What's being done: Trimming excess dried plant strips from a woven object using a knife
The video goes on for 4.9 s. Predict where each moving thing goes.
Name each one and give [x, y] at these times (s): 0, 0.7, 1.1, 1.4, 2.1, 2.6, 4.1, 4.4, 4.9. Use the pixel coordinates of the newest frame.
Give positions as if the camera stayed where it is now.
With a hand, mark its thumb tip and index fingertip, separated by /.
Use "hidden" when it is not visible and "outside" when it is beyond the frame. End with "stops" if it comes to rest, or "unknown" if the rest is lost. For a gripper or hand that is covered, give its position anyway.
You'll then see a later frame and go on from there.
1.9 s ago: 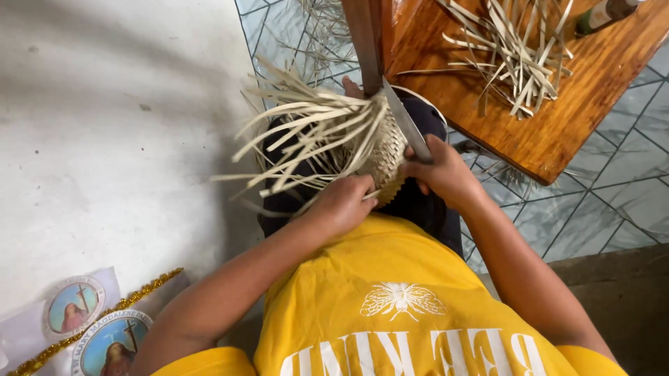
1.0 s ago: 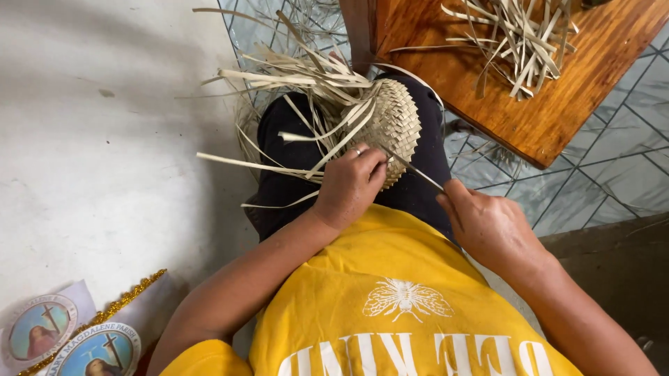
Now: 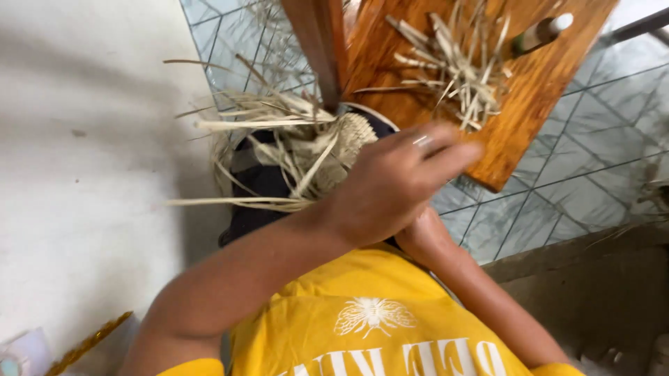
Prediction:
woven straw basket with loose strips: [345, 144] [345, 144] [359, 164] [350, 158] [348, 153] [353, 145] [378, 169] stops
knife: [422, 206] [462, 202] [416, 212] [398, 208] [387, 203] [361, 182] [440, 212] [471, 165] [450, 130]
left hand: [447, 160]/[474, 149] [518, 97]/[535, 81] [353, 189]/[342, 195] [364, 190]/[357, 188] [358, 190]/[357, 188] [357, 194]/[359, 189] outside [562, 46]/[606, 10] [351, 230]/[369, 203]
right hand: [397, 214]/[401, 204] [464, 224]/[471, 233] [422, 228]/[424, 226] [411, 225]/[409, 212] [402, 228]/[398, 211] [373, 200]/[373, 190] [448, 229]/[448, 223] [461, 180]/[471, 179] [446, 148]/[453, 154]

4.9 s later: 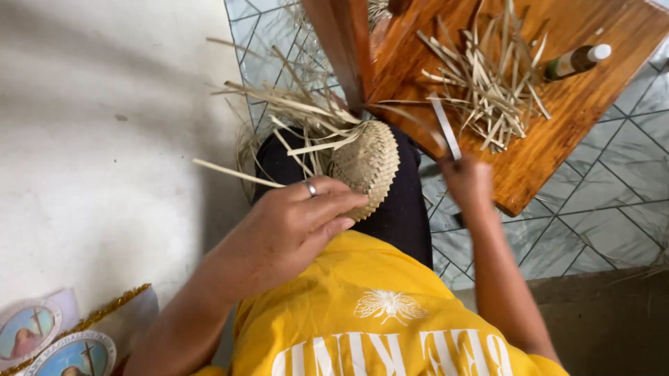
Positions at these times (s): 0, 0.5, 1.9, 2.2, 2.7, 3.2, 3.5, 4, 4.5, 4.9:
woven straw basket with loose strips: [364, 167] [362, 176] [351, 155] [350, 154] [346, 158] [341, 161] [335, 165] [335, 165] [349, 168] [353, 159]
knife: [452, 146] [546, 83] [392, 212] [386, 205] [379, 205] [376, 203] [445, 236] [482, 221] [396, 212] [394, 213]
left hand: [343, 226]/[362, 202] [366, 202]/[347, 202] [349, 196]/[348, 200] [357, 187]/[350, 189] [356, 191]/[349, 193] [355, 179]/[350, 186] outside [504, 120]/[502, 131] [365, 193]/[358, 192] [368, 192]/[360, 196]
right hand: [446, 164]/[453, 170] [547, 106]/[558, 105] [400, 229]/[399, 215] [395, 222]/[396, 209] [392, 224]/[389, 206] [383, 216]/[384, 206] [445, 249]/[445, 234] [487, 245]/[490, 230] [410, 234]/[405, 216] [407, 232]/[402, 217]

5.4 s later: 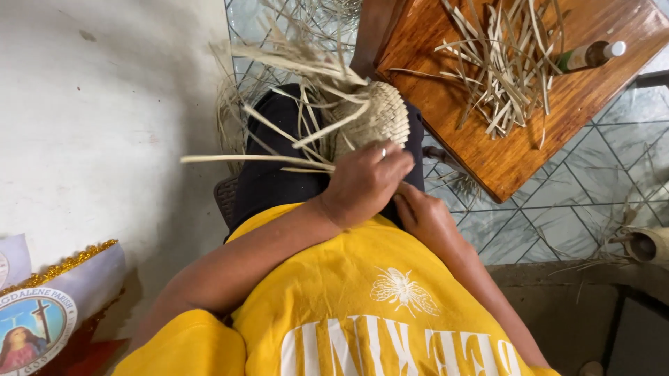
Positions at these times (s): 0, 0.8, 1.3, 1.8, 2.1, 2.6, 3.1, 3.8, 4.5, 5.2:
woven straw basket with loose strips: [372, 123] [375, 128] [391, 148] [391, 148] [391, 148] [391, 148] [372, 138] [375, 124] [373, 121] [376, 105]
knife: [403, 188] [397, 188] [431, 188] [471, 202] [472, 204] [513, 217] [432, 201] [400, 182] [393, 179] [428, 180]
left hand: [409, 163]/[407, 163] [362, 168]/[358, 173] [367, 130]/[380, 132] [328, 148]/[319, 147] [351, 149]/[345, 145] [632, 26]/outside [357, 171]/[348, 168] [374, 163]/[372, 160] [371, 161]/[368, 162] [478, 119]/[478, 116]
right hand: [395, 202]/[396, 190] [406, 207]/[404, 190] [438, 203]/[436, 190] [477, 225]/[476, 210] [477, 229]/[476, 217] [513, 240]/[515, 226] [438, 220]/[438, 200] [408, 203]/[408, 189] [399, 202]/[402, 192] [400, 202]/[398, 188]

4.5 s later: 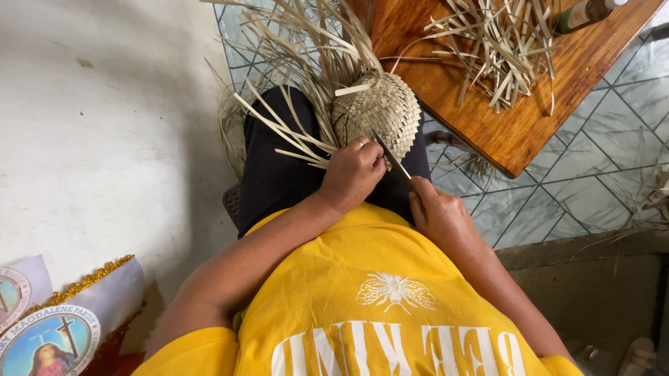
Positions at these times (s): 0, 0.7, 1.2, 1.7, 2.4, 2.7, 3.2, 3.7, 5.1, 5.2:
woven straw basket with loose strips: [376, 117] [374, 106] [374, 106] [386, 136] [405, 121] [407, 118] [433, 126] [443, 128] [429, 135] [432, 136]
knife: [403, 173] [442, 171] [469, 170] [413, 142] [439, 81] [487, 78] [460, 130] [431, 185] [430, 193] [428, 195]
pile of dried plant strips: [500, 47] [500, 47] [500, 47] [500, 47] [500, 47] [532, 27] [542, 51] [571, 96] stops
left hand: [379, 157]/[376, 158] [486, 109]/[487, 107] [512, 66]/[523, 43] [372, 176]/[364, 177] [384, 172]/[378, 179] [381, 167]/[383, 167] [394, 165]/[395, 163] [399, 168]/[402, 167] [393, 176]/[391, 173] [394, 172]/[394, 173]
right hand: [412, 197]/[414, 186] [413, 197]/[410, 183] [457, 184]/[455, 180] [406, 159]/[417, 137] [449, 82]/[447, 83] [511, 76]/[504, 75] [566, 98]/[552, 95] [446, 210]/[445, 205] [442, 215]/[443, 210] [439, 217]/[440, 211]

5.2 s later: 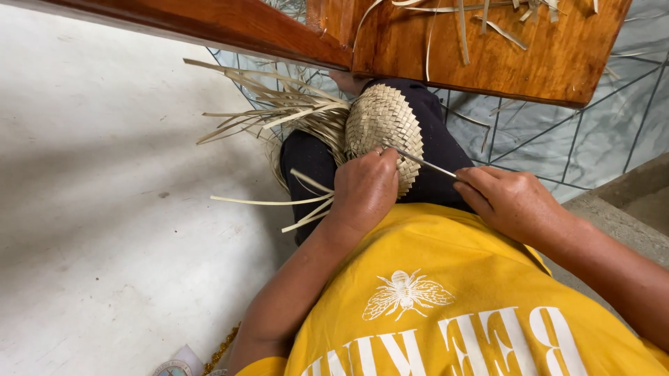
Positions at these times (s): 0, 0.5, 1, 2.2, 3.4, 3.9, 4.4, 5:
woven straw basket with loose strips: [384, 134] [382, 134] [381, 134] [380, 135] [381, 134] [404, 159] [404, 159] [384, 147]
knife: [443, 170] [435, 172] [431, 177] [432, 180] [424, 188] [450, 180] [489, 166] [427, 141]
left hand: [389, 169]/[387, 172] [397, 171]/[389, 167] [389, 172]/[386, 169] [385, 180]/[383, 177] [383, 181]/[384, 183] [440, 82]/[443, 66] outside [398, 199]/[382, 190]
right hand: [464, 189]/[466, 181] [455, 187]/[456, 186] [451, 191]/[452, 191] [457, 196]/[459, 190] [441, 198]/[449, 203] [469, 196]/[471, 196] [511, 190]/[511, 182] [424, 168]/[431, 142]

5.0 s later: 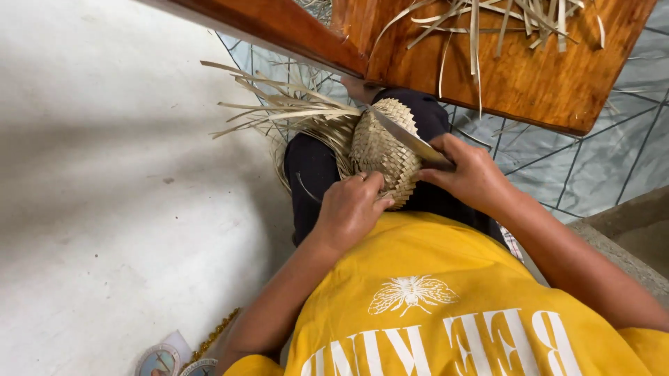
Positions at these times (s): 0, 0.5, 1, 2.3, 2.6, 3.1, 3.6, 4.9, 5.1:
woven straw basket with loose strips: [385, 153] [372, 142] [382, 135] [383, 133] [384, 132] [380, 131] [387, 138] [387, 130] [385, 129]
knife: [424, 150] [396, 111] [428, 175] [425, 179] [425, 183] [412, 175] [437, 178] [419, 179] [414, 178]
left hand: [393, 205]/[378, 195] [374, 166]/[373, 167] [386, 165]/[384, 167] [389, 171]/[380, 165] [383, 170]/[379, 166] [382, 152]/[382, 150] [359, 168]/[358, 154] [390, 173]/[388, 177] [389, 174]/[388, 175]
right hand: [420, 177]/[428, 152] [406, 139]/[409, 118] [448, 192]/[455, 190] [446, 196]/[449, 196] [439, 197]/[446, 199] [428, 190]/[432, 189] [456, 195]/[461, 194] [437, 194]/[445, 199] [432, 193]/[439, 196]

